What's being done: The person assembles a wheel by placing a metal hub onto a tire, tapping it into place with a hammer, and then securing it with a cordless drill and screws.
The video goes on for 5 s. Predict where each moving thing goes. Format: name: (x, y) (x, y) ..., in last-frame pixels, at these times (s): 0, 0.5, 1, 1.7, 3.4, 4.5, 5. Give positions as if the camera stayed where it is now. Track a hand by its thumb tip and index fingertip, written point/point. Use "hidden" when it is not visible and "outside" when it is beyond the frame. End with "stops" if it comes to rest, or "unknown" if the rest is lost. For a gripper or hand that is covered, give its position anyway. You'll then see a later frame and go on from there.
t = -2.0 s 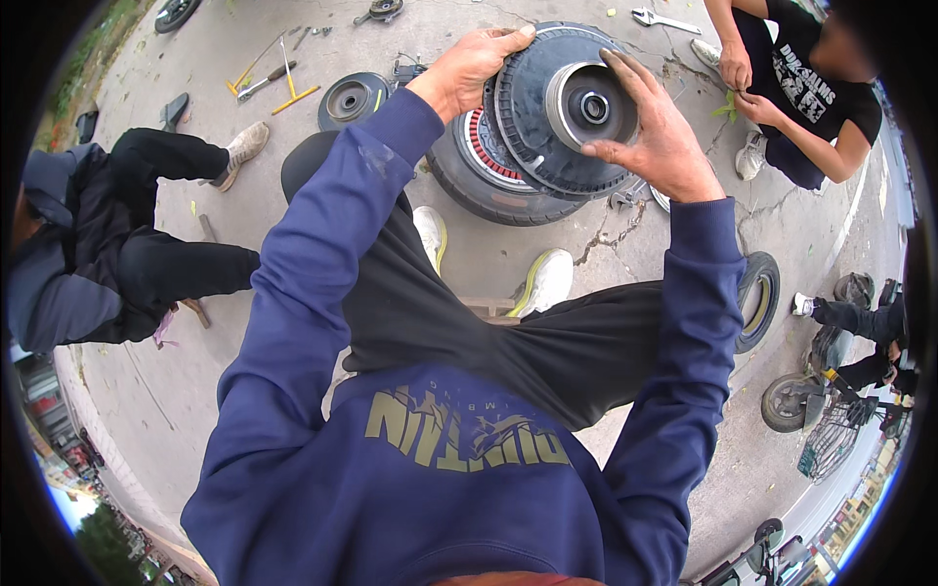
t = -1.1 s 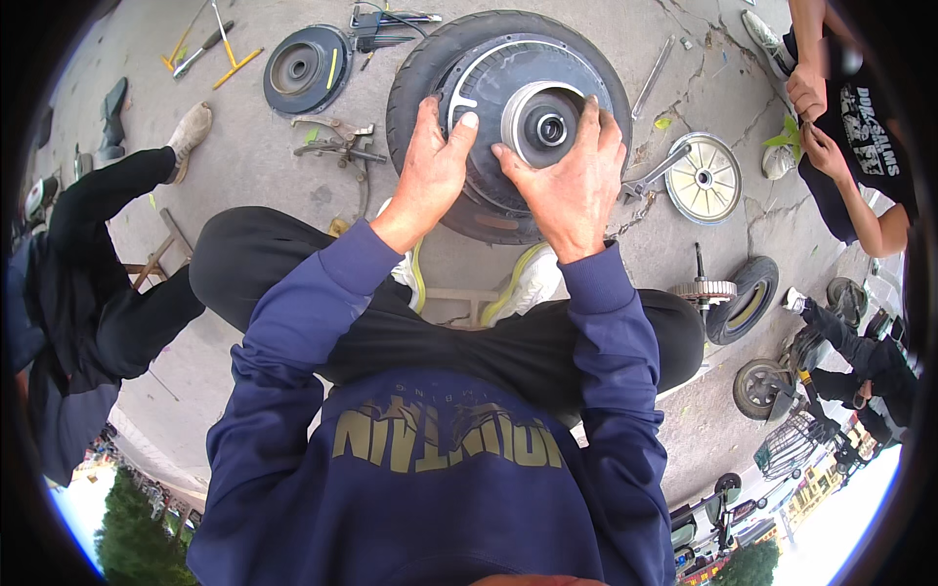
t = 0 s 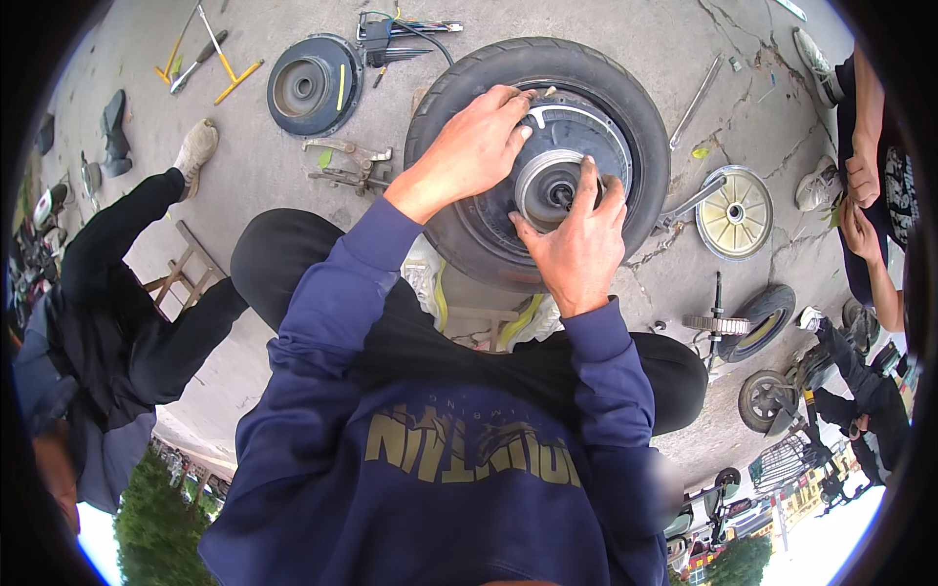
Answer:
wooden-handled ball-peen hammer: hidden hidden hidden hidden (768, 439) (684, 259) (691, 279)
left hand: (521, 119)/(529, 92) (542, 87)/(559, 81) (540, 83)/(548, 74) (537, 80)/(542, 69) (555, 208)/(531, 133) (552, 221)/(530, 141) unknown
right hand: (525, 218)/(598, 157) (525, 215)/(597, 159) (529, 219)/(590, 156) (520, 218)/(584, 152) (777, 447)/(771, 429) (718, 236)/(687, 258) (714, 247)/(680, 274)

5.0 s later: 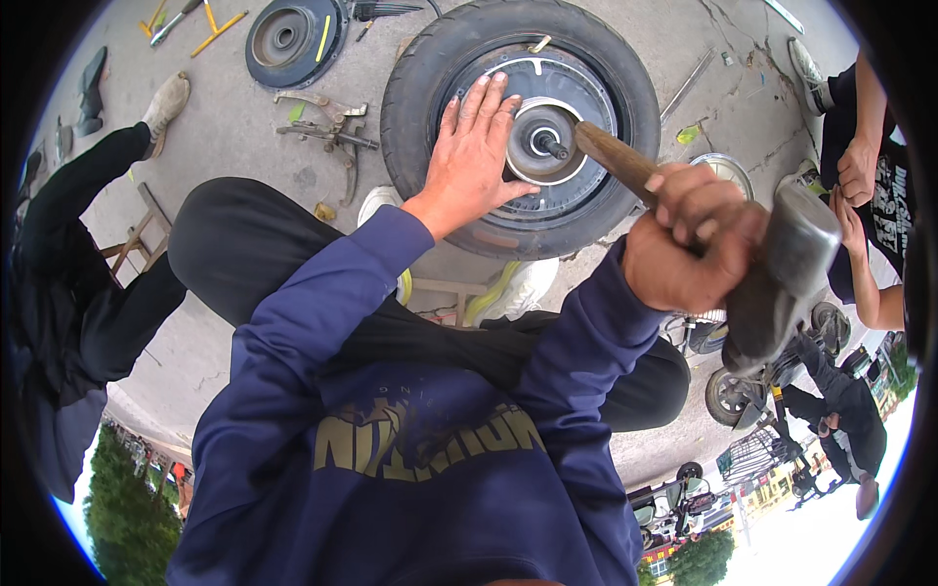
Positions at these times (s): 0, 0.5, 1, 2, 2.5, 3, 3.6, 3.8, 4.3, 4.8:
wooden-handled ball-peen hammer: (703, 227) (660, 181) (661, 167) (632, 273) (617, 249) (600, 250) (593, 220) stops
right hand: (730, 192)/(690, 223) (709, 168)/(674, 196) (674, 138)/(649, 173) (670, 209)/(660, 212) (640, 226)/(618, 228) (615, 217)/(601, 224) (576, 203)/(573, 213) stops

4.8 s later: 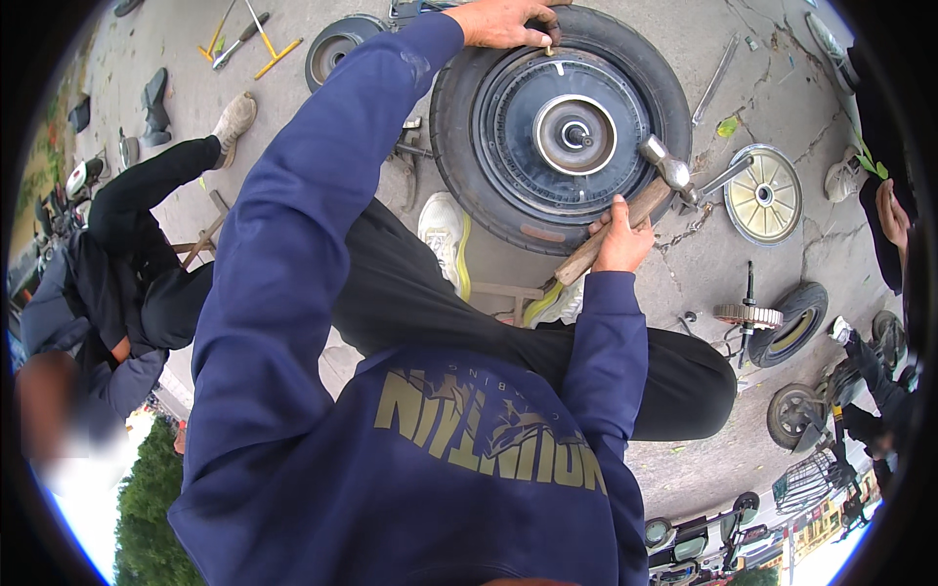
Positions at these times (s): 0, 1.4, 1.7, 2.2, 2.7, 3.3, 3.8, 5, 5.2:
wooden-handled ball-peen hammer: (635, 211) (651, 183) (665, 193) (648, 198) (623, 218) (633, 223) (626, 218) (659, 305) (640, 305)
left hand: (545, 45)/(548, 34) (575, 190)/(581, 107) (576, 182)/(581, 104) (580, 176)/(591, 99) (583, 179)/(594, 102) (585, 178)/(594, 104) (582, 178)/(589, 105) (424, 138)/(434, 81) (380, 150)/(385, 98)
right hand: (617, 195)/(619, 205) (644, 182)/(630, 192) (656, 190)/(643, 197) (637, 193)/(627, 201) (619, 219)/(610, 216) (624, 221)/(618, 216) (615, 224)/(609, 217) (642, 316)/(660, 313) (648, 357)/(662, 349)

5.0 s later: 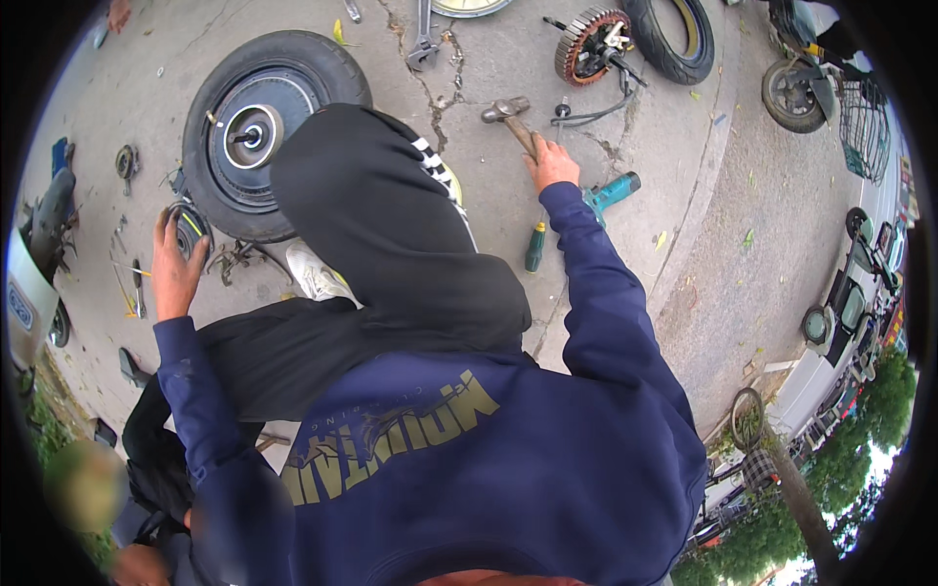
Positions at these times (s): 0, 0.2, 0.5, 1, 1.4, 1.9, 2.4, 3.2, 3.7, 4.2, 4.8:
wooden-handled ball-peen hammer: (522, 135) (508, 154) stops
teal cordless drill: (604, 198) (588, 199) (591, 200) (578, 169) (436, 135) stops
large silver adjustable wrench: (424, 32) (424, 32) (424, 32) (418, 21) (400, 13) (389, 41) stops
handful of small silver screws: hidden hidden hidden hidden hidden hidden hidden (434, 125) (427, 150) (430, 148) (423, 173)
left hand: (201, 236)/(176, 209) (185, 266)/(162, 242) (209, 196)/(198, 165) (440, 80)/(446, 72) (406, 56)/(412, 51) (429, 115)/(435, 101) (442, 142)/(451, 143) (410, 103)/(448, 93) (407, 123)/(444, 117) (416, 118)/(449, 121) (412, 142)/(446, 145)
right hand: (534, 161)/(542, 141) (593, 185)/(595, 165) (597, 197)/(594, 183) (565, 194)/(566, 176) (468, 58)/(465, 42) (465, 86)/(460, 75) (468, 74)/(469, 67) (470, 86)/(459, 75) (478, 73)/(477, 70) (476, 89)/(472, 74) (474, 87)/(472, 86)

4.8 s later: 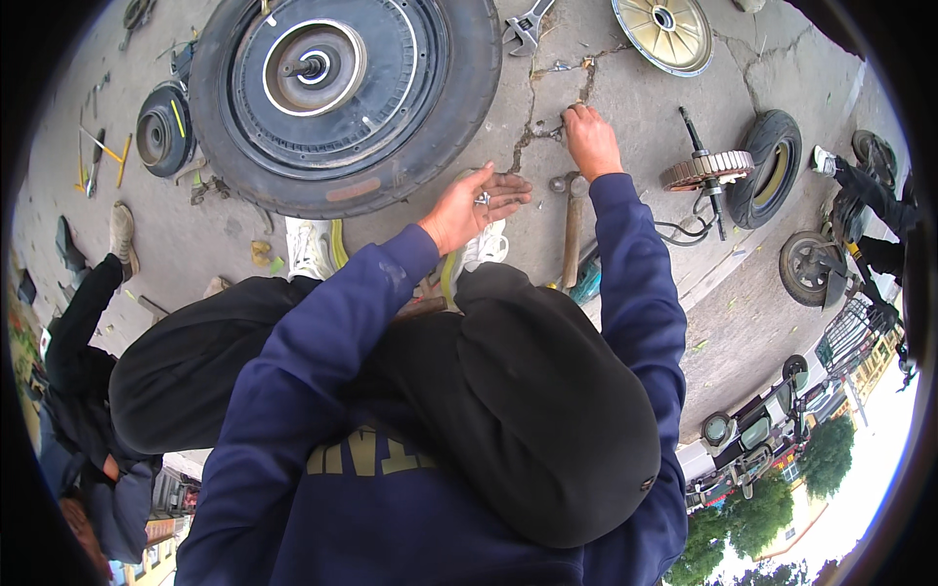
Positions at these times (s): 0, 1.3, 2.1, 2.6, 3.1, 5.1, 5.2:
handful of small silver screws: (482, 198) (495, 179) (497, 186) (492, 190) stops
left hand: (489, 159)/(520, 179) (492, 134)/(534, 155) (501, 143)/(535, 164) (498, 150)/(530, 169) (483, 144)/(518, 160) (492, 155)/(517, 171) (493, 158)/(516, 177)
right hand: (571, 123)/(571, 120) (581, 139)/(586, 131) (583, 126)/(592, 122) (560, 195)/(565, 191) (529, 202)/(535, 194) (550, 181)/(554, 169) (568, 159)/(570, 151)

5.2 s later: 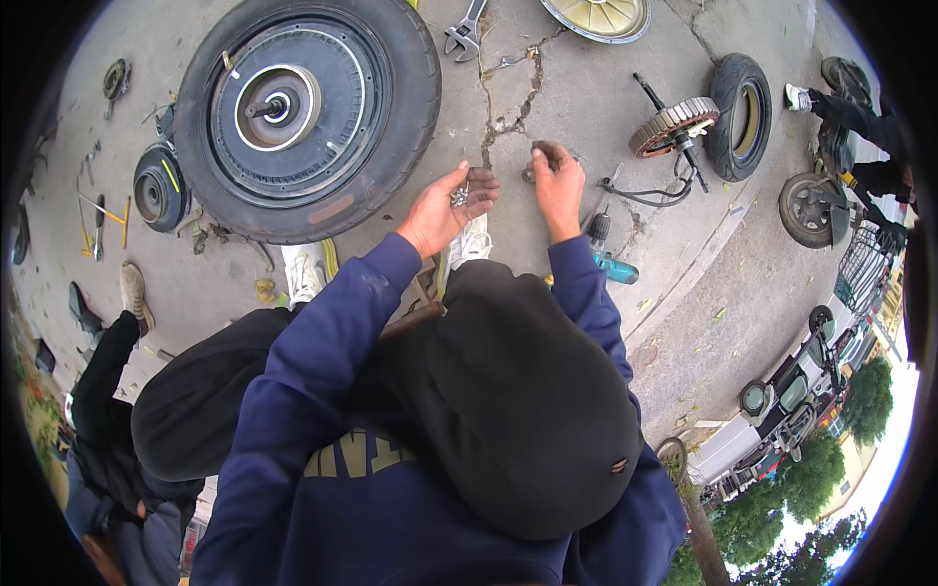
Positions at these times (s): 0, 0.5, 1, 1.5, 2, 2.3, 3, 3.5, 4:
handful of small silver screws: (460, 195) (434, 226) (424, 227) (424, 227) (420, 229) (432, 212) (391, 225) (388, 244) (389, 235)
left hand: (462, 162)/(487, 177) (437, 195)/(454, 212) (426, 195)/(444, 211) (427, 196)/(445, 212) (421, 199)/(437, 215) (433, 176)/(449, 191) (387, 188)/(405, 203) (381, 209)/(401, 226) (386, 198)/(400, 214)
right hand: (537, 151)/(538, 144) (509, 69)/(512, 65) (514, 64)/(510, 59) (510, 69)/(505, 63) (469, 157)/(473, 154) (482, 145)/(483, 142) (501, 149)/(500, 146) (495, 148)/(496, 142) (485, 145)/(492, 137)

